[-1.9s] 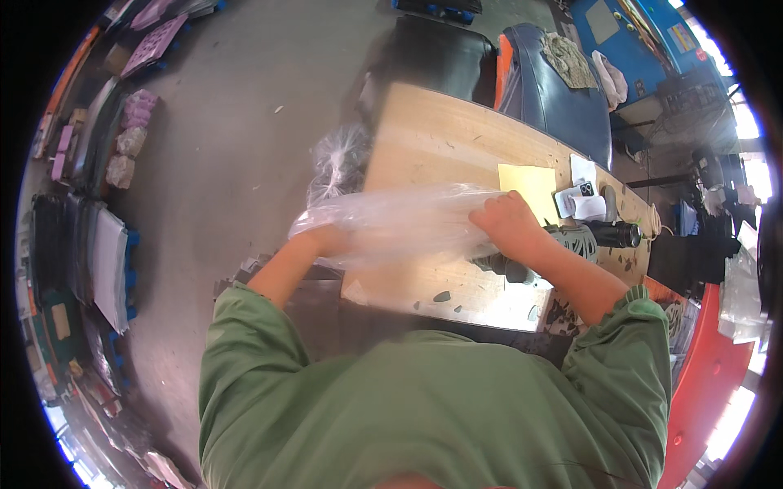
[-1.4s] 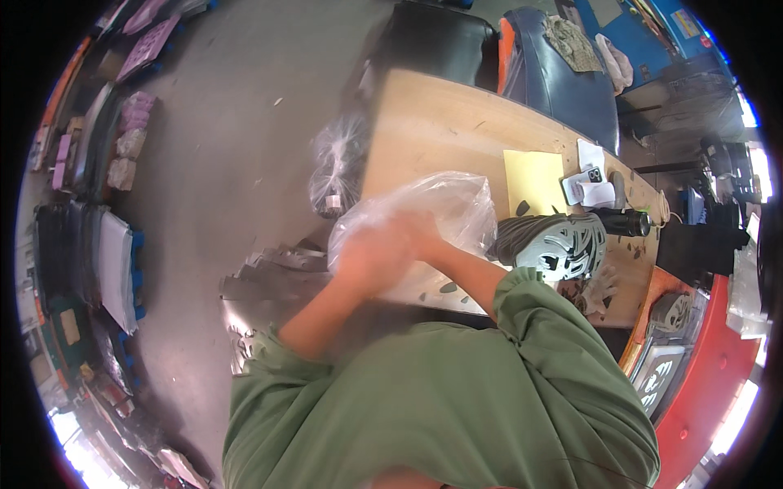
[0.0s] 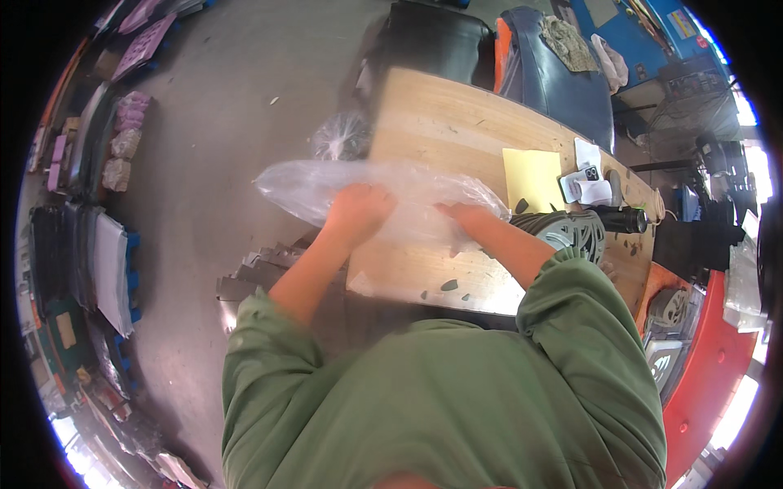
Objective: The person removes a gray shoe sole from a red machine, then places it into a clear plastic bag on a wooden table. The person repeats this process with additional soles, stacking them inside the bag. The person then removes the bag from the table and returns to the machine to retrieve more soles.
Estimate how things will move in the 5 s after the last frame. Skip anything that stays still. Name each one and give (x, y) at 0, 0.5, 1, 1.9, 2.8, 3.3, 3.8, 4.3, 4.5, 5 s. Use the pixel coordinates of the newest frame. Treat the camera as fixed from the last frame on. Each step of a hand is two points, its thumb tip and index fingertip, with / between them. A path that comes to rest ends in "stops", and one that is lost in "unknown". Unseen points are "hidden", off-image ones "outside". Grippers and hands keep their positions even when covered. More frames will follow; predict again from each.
clear plastic bag: (391, 199) (402, 199) (418, 209) (444, 178) (492, 180) (498, 179) (507, 179) stops
stack of gray shoe soles: (565, 235) (565, 235) (565, 235) (565, 235) (565, 235) (565, 235) (565, 235) (565, 235) (611, 237) (609, 245)
left hand: (375, 208)/(377, 196) (334, 223)/(333, 192) (393, 232)/(388, 202) (402, 211)/(406, 168) (463, 211)/(454, 174) (497, 186)/(462, 168) (493, 176)/(467, 164) (528, 236)/(511, 203) (537, 262)/(512, 226) (532, 254)/(510, 231)
right hand: (459, 255)/(435, 206) (462, 211)/(459, 188) (475, 209)/(453, 182) (495, 176)/(488, 161) (527, 188)/(526, 177) (509, 171)/(512, 168) (544, 202)/(542, 198) (566, 205)/(562, 185) (568, 249)/(557, 206) (568, 246)/(557, 219)

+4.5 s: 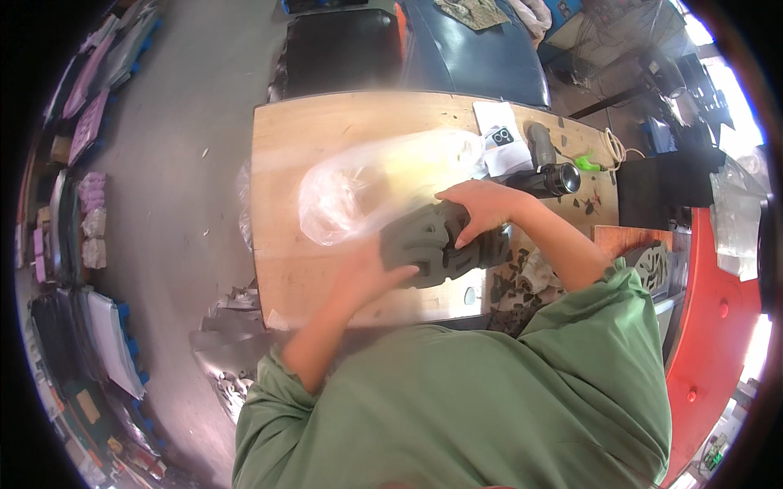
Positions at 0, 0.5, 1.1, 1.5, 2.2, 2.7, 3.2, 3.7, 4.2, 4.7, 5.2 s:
stack of gray shoe soles: (438, 242) (435, 240) (430, 237) (460, 277) (406, 292) (414, 297) (411, 305) (414, 296) (416, 295) (428, 305) (404, 198)
left hand: (414, 271)/(384, 236) (409, 262)/(384, 241) (420, 260)/(397, 235) (448, 329)/(461, 288) (379, 312)/(387, 283) (383, 311)/(380, 279) (392, 315)/(385, 282) (385, 306)/(379, 274) (376, 305)/(375, 275) (385, 335)/(376, 287) (368, 232)/(367, 218)
right hand: (461, 242)/(443, 194) (462, 239)/(447, 209) (468, 236)/(446, 199) (505, 286)/(479, 248) (432, 311)/(421, 283) (449, 316)/(453, 282) (437, 316)/(451, 277) (443, 304)/(452, 274) (444, 307)/(455, 272) (467, 323)/(473, 286) (473, 164)/(450, 173)

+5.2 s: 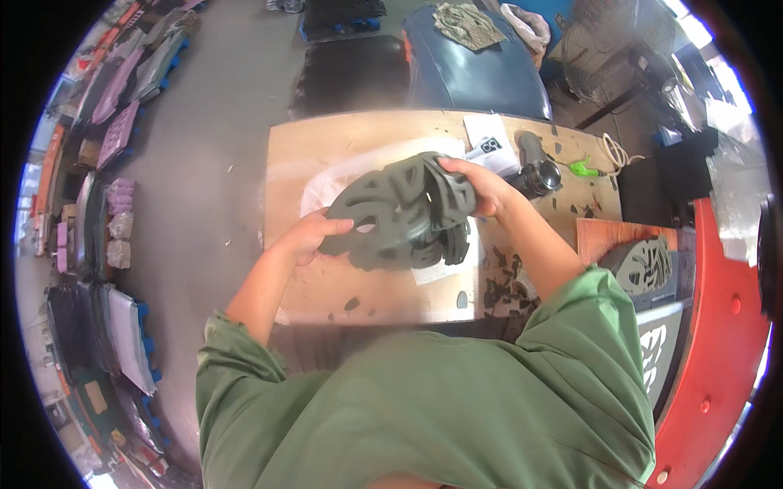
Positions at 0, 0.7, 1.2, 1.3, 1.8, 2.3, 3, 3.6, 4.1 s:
clear plastic bag: (355, 174) (355, 174) (355, 174) (355, 174) (355, 174) (355, 174) (355, 174) (367, 169) (373, 169)
stack of gray shoe soles: (398, 205) (353, 195) (356, 185) (359, 172) (372, 139) (391, 121) (397, 142) (390, 140) (389, 144)
left hand: (351, 225)/(356, 217) (314, 207)/(325, 217) (325, 200)/(331, 206) (328, 189)/(332, 192) (340, 153)/(343, 156) (342, 126)/(348, 130) (352, 142)/(340, 153) (416, 199)/(409, 188) (424, 198)/(416, 182)
right hand: (443, 163)/(427, 175) (384, 157)/(374, 170) (387, 152)/(384, 162) (392, 140)/(389, 151) (410, 114)/(404, 125) (438, 104)/(424, 113) (432, 125)/(428, 136) stops

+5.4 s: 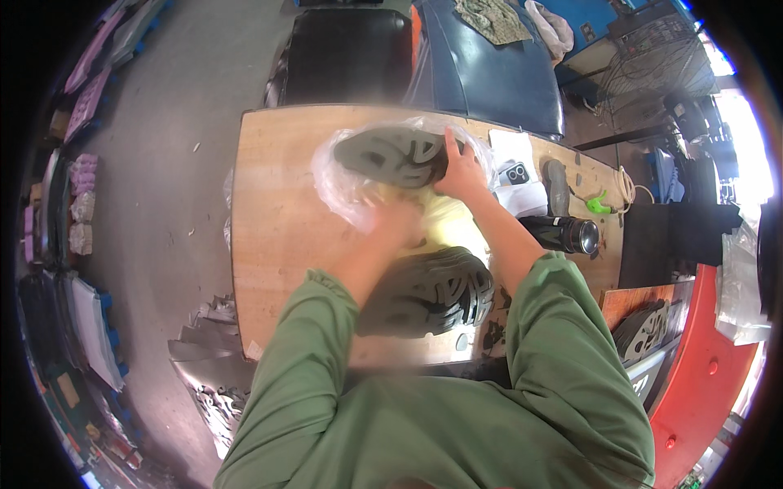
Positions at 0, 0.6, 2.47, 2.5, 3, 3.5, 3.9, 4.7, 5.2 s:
stack of gray shoe soles: (426, 293) (426, 293) (423, 293) (422, 293) (424, 296) (418, 299) (417, 296) (426, 326) (417, 341)
left hand: (418, 237)/(417, 205) (410, 244)/(416, 217) (393, 320)/(378, 260) (394, 321)/(379, 264) (400, 331)/(383, 275) (396, 333)/(378, 277) (399, 333)/(382, 279) (410, 351)/(407, 313) (389, 357)/(397, 328)
right hand: (439, 187)/(447, 130) (446, 182)/(442, 133) (452, 302)/(451, 245) (452, 302)/(450, 245) (465, 309)/(430, 245) (453, 317)/(436, 263) (450, 312)/(432, 259) (462, 318)/(452, 296) (448, 351)/(439, 331)

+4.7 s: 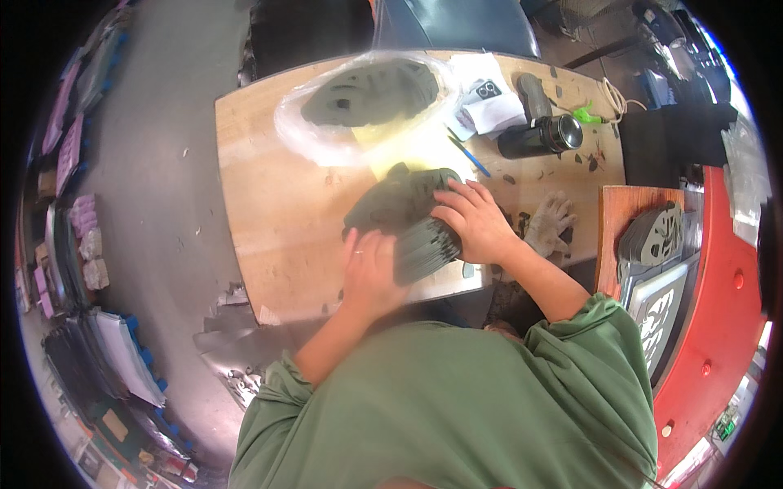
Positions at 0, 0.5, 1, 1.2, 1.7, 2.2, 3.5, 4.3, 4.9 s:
stack of gray shoe soles: (418, 248) (418, 272) (421, 270) (419, 273) (412, 279) (417, 275) (400, 273) (400, 273) (468, 244)
left hand: (409, 279)/(394, 237) (396, 295)/(396, 261) (392, 296)/(384, 259) (387, 298)/(376, 264) (388, 297)/(374, 259) (390, 294)/(376, 259) (393, 288)/(352, 251) (394, 292)/(362, 258) (413, 228)/(401, 182)
right hand: (456, 237)/(439, 213) (452, 278)/(437, 256) (462, 278)/(448, 237) (460, 282)/(444, 250) (445, 284)/(440, 246) (448, 282)/(447, 250) (431, 283)/(417, 247) (421, 299)/(403, 254) (485, 287)/(495, 229)

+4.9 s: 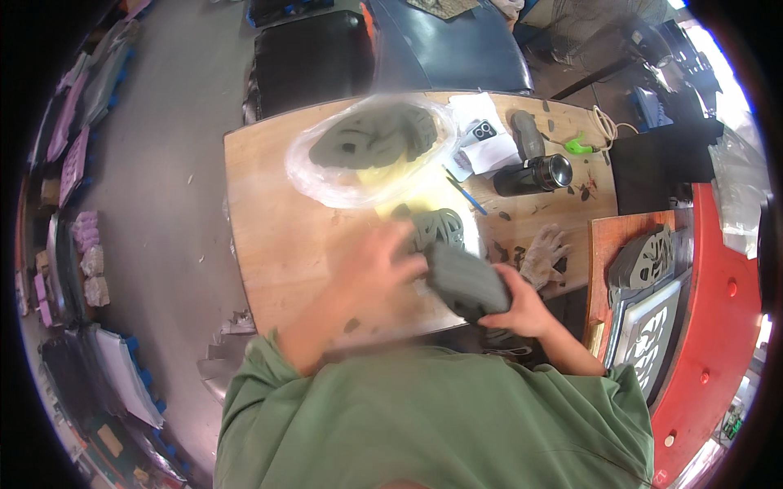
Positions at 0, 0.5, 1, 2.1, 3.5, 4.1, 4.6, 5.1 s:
clear plastic bag: (367, 170) (357, 170) (364, 172) (326, 176) (370, 152) stops
stack of gray shoe soles: (466, 281) (428, 209) (426, 194) (379, 179) (381, 185) (374, 193) stops
left hand: (416, 268)/(404, 225) (406, 199)/(416, 188) (414, 224)/(423, 196) (371, 226)/(374, 207) (347, 187)/(332, 168) (353, 171)/(350, 165) (363, 188)/(344, 164) (354, 172)/(368, 167)
right hand: (483, 321)/(491, 266) (473, 197)/(441, 197) (466, 177)/(434, 174) (409, 175)/(380, 168) (395, 189)/(390, 188) (382, 187)/(386, 168) stops

